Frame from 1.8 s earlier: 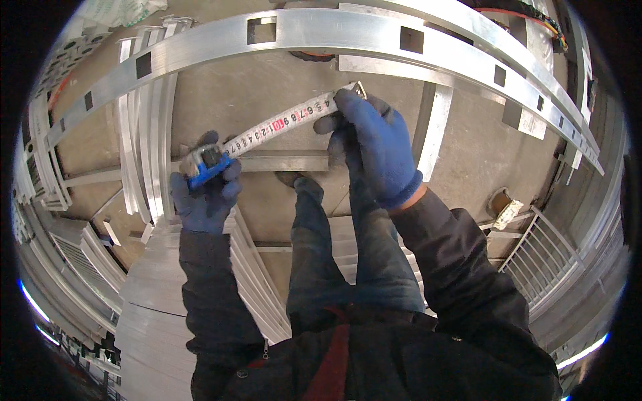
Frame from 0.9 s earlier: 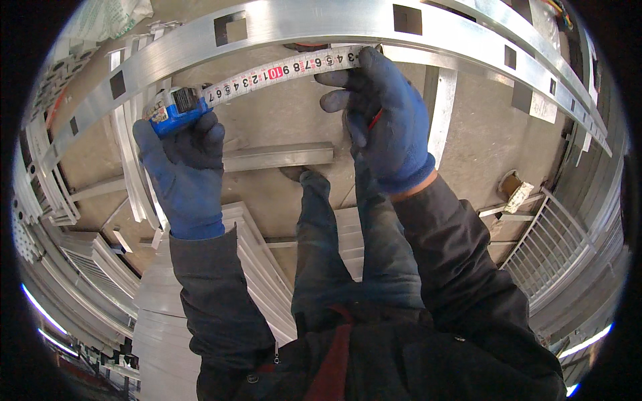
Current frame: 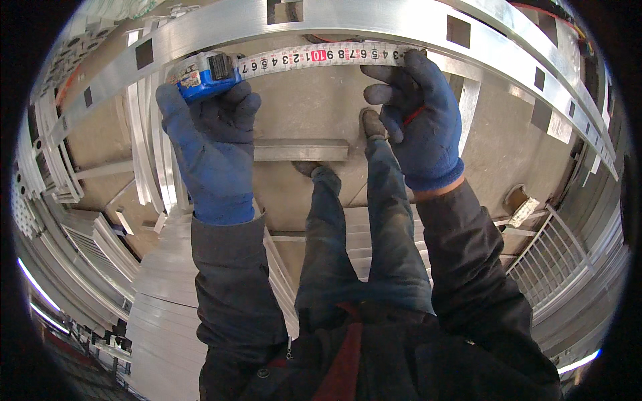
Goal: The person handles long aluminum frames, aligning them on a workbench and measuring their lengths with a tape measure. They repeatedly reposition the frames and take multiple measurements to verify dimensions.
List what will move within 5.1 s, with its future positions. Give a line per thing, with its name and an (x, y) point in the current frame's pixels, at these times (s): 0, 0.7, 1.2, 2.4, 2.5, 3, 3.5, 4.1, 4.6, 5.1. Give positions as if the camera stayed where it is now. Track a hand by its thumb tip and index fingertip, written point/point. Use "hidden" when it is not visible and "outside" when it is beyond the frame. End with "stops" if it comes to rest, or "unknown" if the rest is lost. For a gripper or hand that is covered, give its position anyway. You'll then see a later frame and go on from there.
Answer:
blue tape measure: (207, 76) (210, 73) (209, 71) (212, 71) (212, 71) (209, 73) (212, 73) (214, 70) (216, 69) (223, 78)
left hand: (154, 103)/(201, 67) (156, 105)/(197, 64) (160, 101)/(196, 62) (161, 105)/(195, 65) (161, 106)/(196, 66) (154, 111)/(197, 64) (157, 110)/(199, 64) (160, 111)/(196, 62) (162, 105)/(199, 60) (169, 106)/(209, 61)
right hand: (429, 58)/(384, 55) (430, 58)/(390, 55) (430, 58)/(394, 53) (435, 58)/(394, 53) (433, 58)/(391, 53) (427, 56)/(385, 55) (432, 60)/(390, 53) (433, 56)/(394, 50) (434, 56)/(397, 52) (434, 69)/(395, 67)

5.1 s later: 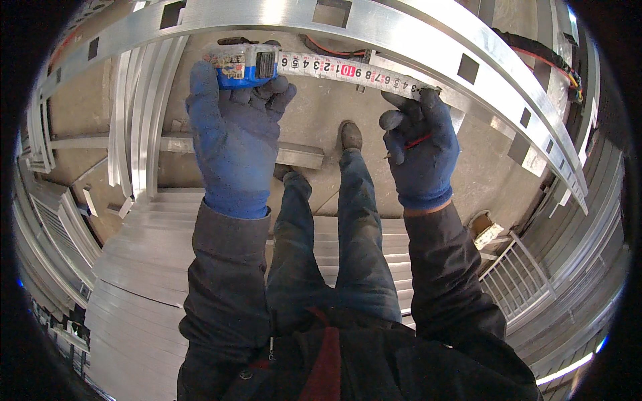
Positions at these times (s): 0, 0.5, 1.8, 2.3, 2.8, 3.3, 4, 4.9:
blue tape measure: (246, 65) (231, 106) (371, 98) (378, 101) (378, 100) (377, 100) (373, 83) (366, 71)
left hand: (185, 80)/(233, 45) (189, 108)/(243, 71) (404, 105)/(370, 52) (412, 108)/(370, 51) (413, 109)/(370, 50) (414, 109)/(372, 47) (407, 85)/(379, 52) (393, 72)/(384, 52)
right hand: (437, 98)/(402, 90) (479, 143)/(504, 112) (477, 105)/(492, 70) stops

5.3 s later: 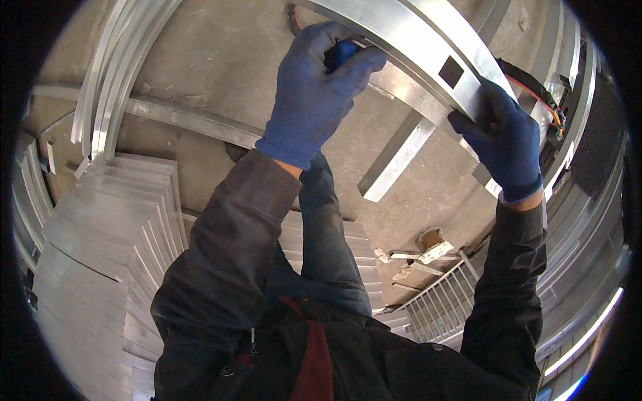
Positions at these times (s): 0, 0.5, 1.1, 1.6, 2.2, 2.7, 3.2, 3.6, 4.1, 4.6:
blue tape measure: (342, 54) (341, 53) (341, 53) (341, 52) (340, 53) (292, 131) (219, 59) (224, 44) (243, 27) (246, 17)
red pencil: hidden hidden hidden hidden hidden (378, 192) (379, 176) (380, 162) (398, 145) (401, 141)
left hand: (372, 61)/(368, 40) (360, 62)/(358, 34) (366, 61)/(363, 37) (361, 62)/(362, 39) (377, 59)/(369, 40) (238, 102)/(293, 83) (170, 53)/(206, 35) (165, 38)/(207, 20) (186, 31)/(220, 10) (196, 20)/(223, 2)
right hand: (457, 115)/(475, 87) (457, 115)/(475, 91) (456, 118)/(476, 88) (456, 118)/(476, 88) (459, 121)/(477, 86) (342, 184)/(340, 152) (416, 117)/(396, 108) (421, 99)/(396, 88) (422, 98)/(398, 81) (422, 98)/(404, 79)

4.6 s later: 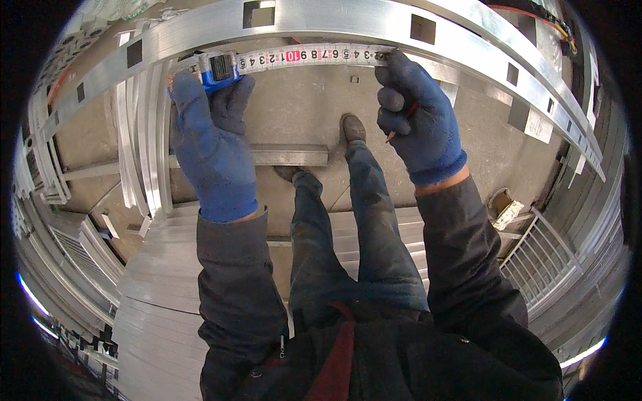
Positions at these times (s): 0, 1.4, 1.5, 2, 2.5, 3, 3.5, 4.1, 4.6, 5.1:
blue tape measure: (213, 71) (206, 65) (206, 64) (206, 63) (207, 62) (206, 66) (206, 64) (210, 85) (307, 75) (332, 75)
left hand: (176, 91)/(192, 65) (180, 83)/(193, 56) (185, 79)/(191, 61) (186, 80)/(193, 61) (179, 81)/(196, 55) (177, 78)/(192, 59) (176, 81)/(190, 58) (181, 93)/(192, 64) (318, 79)/(304, 41) (357, 85)/(318, 38)
right hand: (408, 66)/(384, 55) (414, 60)/(388, 53) (414, 61)/(391, 55) (413, 63)/(391, 54) (409, 57)/(388, 54) (405, 61)/(385, 52) (404, 63)/(384, 58) (391, 94)/(377, 87) (461, 74)/(465, 12) (446, 62)/(449, 23)

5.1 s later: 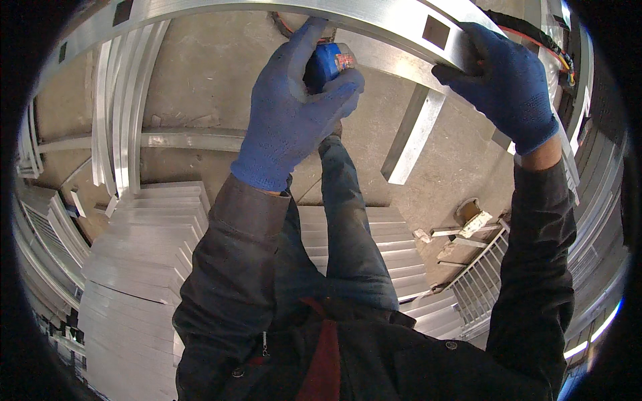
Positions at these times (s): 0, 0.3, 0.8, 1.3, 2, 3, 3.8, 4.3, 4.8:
blue tape measure: (329, 66) (331, 67) (332, 69) (330, 68) (423, 275) (505, 316) (552, 276) (565, 249) (573, 231)
left hand: (354, 81)/(321, 26) (361, 81)/(322, 32) (350, 82)/(316, 26) (350, 81)/(315, 25) (423, 306)/(412, 233) (505, 316)/(507, 303) (552, 275)/(552, 270) (569, 244)/(567, 242) (569, 211)/(567, 212)
right hand: (446, 72)/(457, 35) (446, 72)/(459, 37) (443, 72)/(459, 36) (441, 70)/(456, 34) (419, 311)/(420, 231) (514, 321)/(506, 316) (555, 281)/(553, 272) (565, 253)/(566, 245) (568, 229)/(566, 227)

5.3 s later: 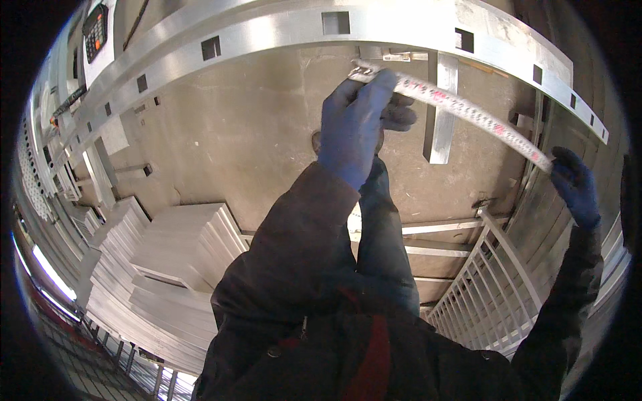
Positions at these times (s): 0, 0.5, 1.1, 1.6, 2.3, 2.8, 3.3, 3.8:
blue tape measure: (563, 170) (573, 145) (570, 135) (570, 132) (566, 129) (565, 130) (567, 127) (568, 123)
left hand: (383, 69)/(400, 82) (383, 59)/(401, 63) (381, 53)/(396, 57) (380, 52)/(395, 60) (379, 55)/(394, 58) (376, 62)/(388, 54) (377, 58)/(386, 52) (381, 52)/(393, 54)
right hand: (557, 175)/(556, 155) (576, 147)/(581, 132) (572, 140)/(577, 128) (574, 137)/(579, 125) (568, 133)/(575, 123) stops

